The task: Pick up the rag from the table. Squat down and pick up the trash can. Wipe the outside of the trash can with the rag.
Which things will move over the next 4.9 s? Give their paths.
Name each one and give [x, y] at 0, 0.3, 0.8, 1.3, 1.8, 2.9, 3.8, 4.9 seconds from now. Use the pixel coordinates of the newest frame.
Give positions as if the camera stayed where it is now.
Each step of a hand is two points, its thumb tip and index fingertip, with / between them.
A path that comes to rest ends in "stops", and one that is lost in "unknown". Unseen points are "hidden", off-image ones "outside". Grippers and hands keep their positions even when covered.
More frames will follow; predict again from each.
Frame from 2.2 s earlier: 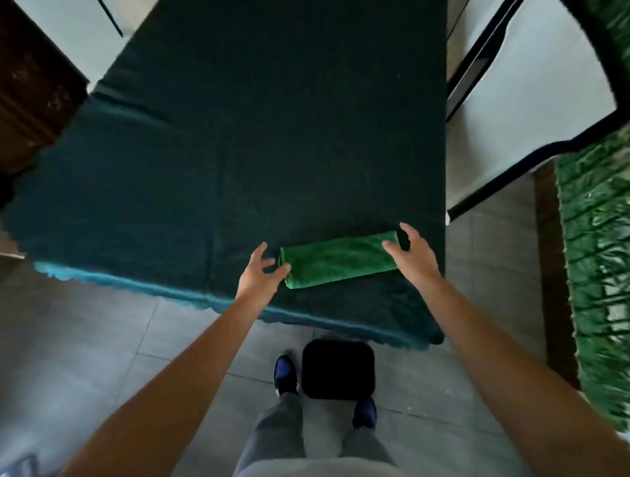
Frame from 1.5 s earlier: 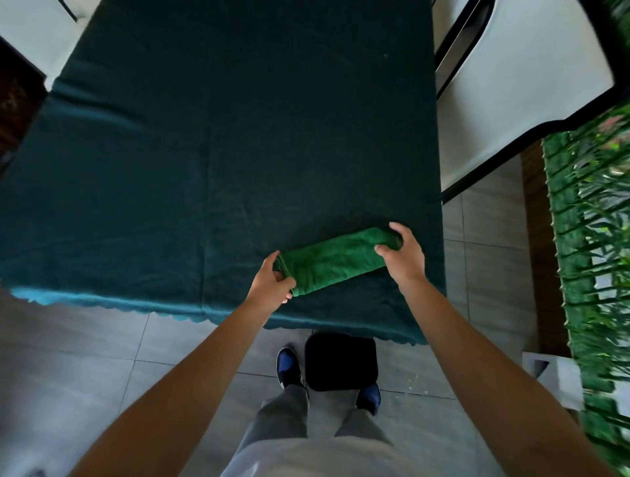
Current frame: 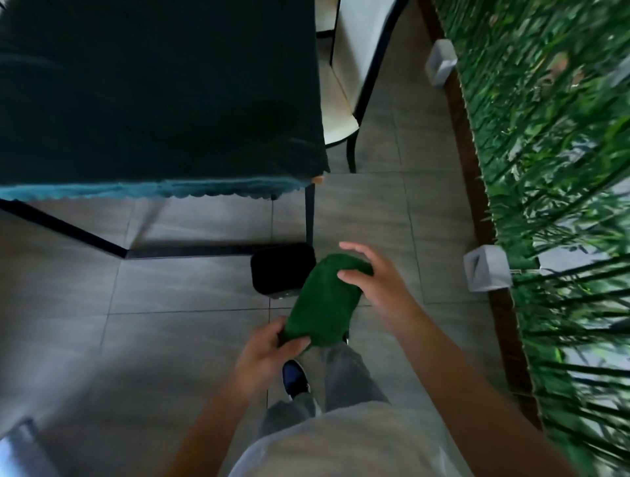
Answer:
green rag: [323, 300] [341, 361] [409, 385] [368, 317] [337, 274] [337, 302] [361, 291] [325, 289]
black plastic trash can: [282, 269] [282, 269] [282, 269] [282, 269] [282, 269] [287, 276] [321, 295] [318, 300]
left hand: [312, 340]/[304, 331] [324, 376]/[316, 336] [398, 356]/[395, 333] [361, 302]/[352, 282] [333, 261]/[330, 251] [283, 296]/[279, 292] [317, 289]/[311, 288] [316, 283]/[319, 287]
right hand: [339, 277]/[337, 249] [361, 329]/[361, 314] [418, 343]/[406, 327] [366, 325]/[364, 313] [338, 280]/[337, 271] [336, 298]/[337, 294] [360, 289]/[362, 282] [322, 294]/[326, 281]

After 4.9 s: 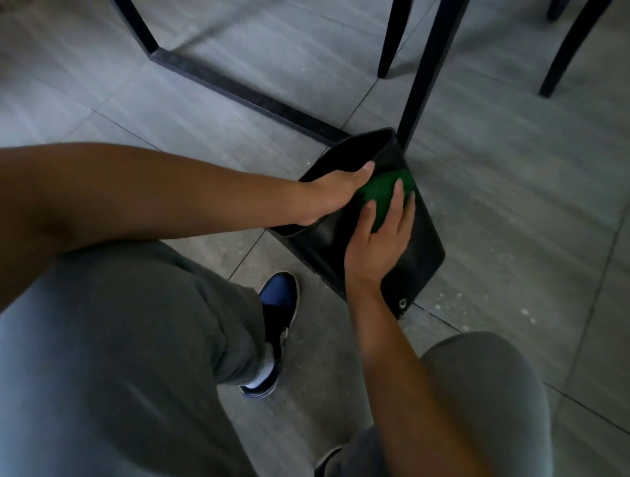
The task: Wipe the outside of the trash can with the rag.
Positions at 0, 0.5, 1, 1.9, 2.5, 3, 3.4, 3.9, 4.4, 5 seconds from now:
green rag: [386, 195] [368, 200] [382, 204] [376, 220] [412, 249] [424, 255] [397, 231] [339, 244] [402, 250] [350, 243]
black plastic trash can: [356, 224] [355, 219] [357, 221] [361, 217] [359, 212] [357, 216] [357, 217] [369, 232] [357, 230] [367, 235]
left hand: [375, 162]/[375, 190] [367, 160]/[362, 186] [365, 161]/[365, 184] [359, 159]/[355, 182] [360, 152]/[342, 177] [356, 154]/[341, 179] [358, 156]/[349, 179] [370, 177]/[359, 195] [357, 173]/[351, 187] [352, 176]/[348, 191]
right hand: [372, 202]/[398, 184] [354, 210]/[376, 188] [369, 214]/[391, 197] [367, 236]/[387, 218] [378, 253]/[415, 244] [407, 269]/[430, 257] [415, 240]/[414, 235] [339, 249]/[371, 227] [401, 255]/[435, 245] [343, 261]/[359, 217]

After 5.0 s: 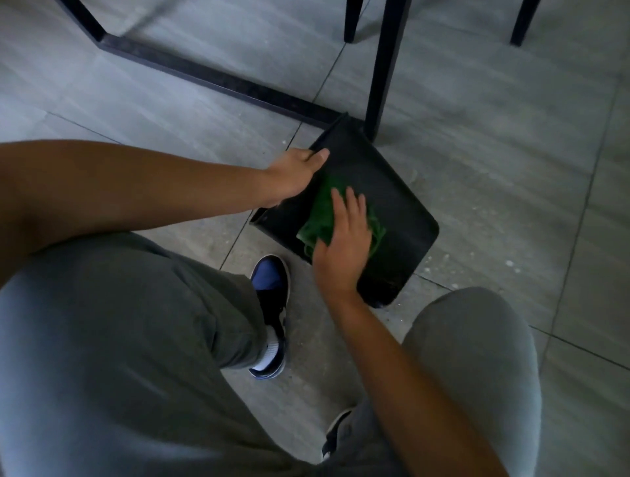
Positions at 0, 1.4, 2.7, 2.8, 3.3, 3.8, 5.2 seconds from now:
green rag: [333, 218] [399, 211] [419, 206] [420, 214] [353, 240] [410, 232] [443, 216]
black plastic trash can: [349, 208] [338, 190] [339, 191] [342, 189] [341, 180] [352, 194] [349, 200]
left hand: [327, 150]/[325, 167] [322, 141]/[321, 160] [331, 134]/[332, 160] [337, 131]/[338, 155] [336, 132]/[337, 150] [305, 241]/[313, 223] [347, 128]/[339, 144]
right hand: [327, 237]/[339, 191] [398, 210]/[413, 209] [415, 207]/[431, 204] [413, 216]/[433, 212] [358, 234]/[353, 216] [413, 223]/[417, 214] [452, 210]/[458, 200]

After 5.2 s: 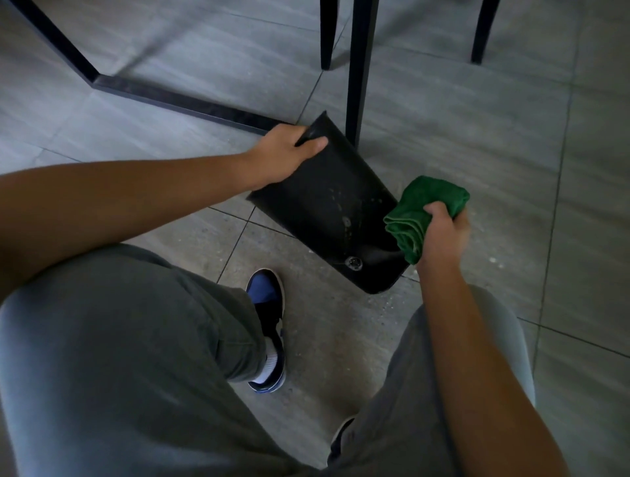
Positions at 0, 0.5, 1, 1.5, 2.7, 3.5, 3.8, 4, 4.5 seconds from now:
green rag: [421, 214] [420, 211] [345, 201] [362, 184] [344, 174] [399, 212] [381, 158] [420, 206] [444, 191]
left hand: [325, 140]/[319, 155] [331, 130]/[327, 151] [329, 115]/[328, 145] [342, 119]/[337, 154] [341, 124]/[343, 143] [329, 121]/[328, 131] [334, 124]/[336, 138] [327, 123]/[331, 140] [299, 127]/[300, 141]
right hand: [428, 208]/[433, 198] [420, 210]/[440, 195] [327, 219]/[348, 187] [358, 190]/[374, 168] [334, 191]/[353, 160] [385, 221]/[409, 208] [378, 168]/[393, 152] [416, 214]/[437, 200] [437, 192]/[460, 178]

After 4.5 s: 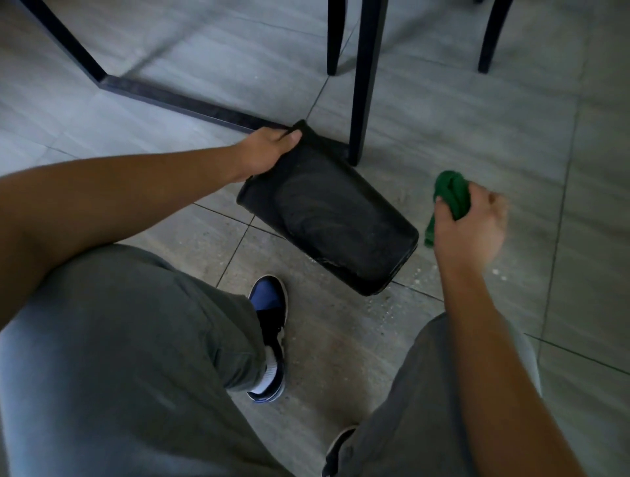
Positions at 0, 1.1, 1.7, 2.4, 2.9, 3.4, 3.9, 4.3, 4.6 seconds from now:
green rag: [448, 202] [412, 219] [338, 182] [401, 213] [403, 231] [316, 206] [353, 203] [420, 263] [373, 224]
black plastic trash can: [325, 209] [329, 204] [334, 205] [334, 197] [334, 194] [338, 200] [333, 194] [328, 196] [328, 197]
left hand: [303, 134]/[304, 148] [321, 124]/[325, 138] [315, 131]/[322, 146] [306, 129]/[310, 146] [310, 125]/[314, 141] [312, 129]/[317, 149] [310, 125]/[314, 144] [302, 123]/[304, 140] [312, 122]/[311, 140]
right hand: [441, 203]/[465, 189] [401, 213]/[417, 204] [330, 194]/[340, 171] [387, 213]/[399, 205] [399, 222]/[413, 220] [308, 210]/[316, 186] [344, 219]/[346, 203] [417, 252]/[422, 248] [356, 211]/[368, 209]

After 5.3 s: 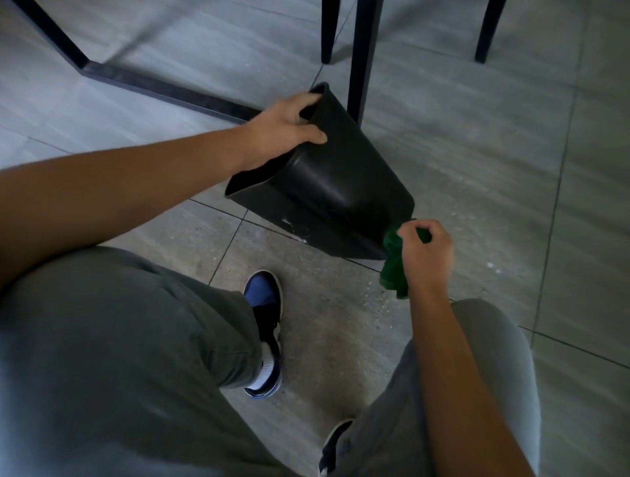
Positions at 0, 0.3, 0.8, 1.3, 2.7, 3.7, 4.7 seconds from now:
green rag: [398, 261] [402, 262] [403, 263] [397, 263] [368, 270] [329, 194] [402, 230]
black plastic trash can: [325, 185] [322, 196] [334, 186] [311, 206] [315, 206] stops
left hand: [327, 137]/[327, 104] [289, 224]/[305, 206] [272, 208]/[275, 203] [318, 164]/[320, 164] [304, 150]/[305, 157] [311, 146]/[315, 169] [317, 152]/[318, 165]
right hand: [406, 227]/[407, 225] [414, 232]/[412, 228] [414, 234]/[413, 229] [408, 236]/[406, 231] [383, 256]/[402, 242] [324, 205]/[336, 179] [394, 232]/[415, 224]

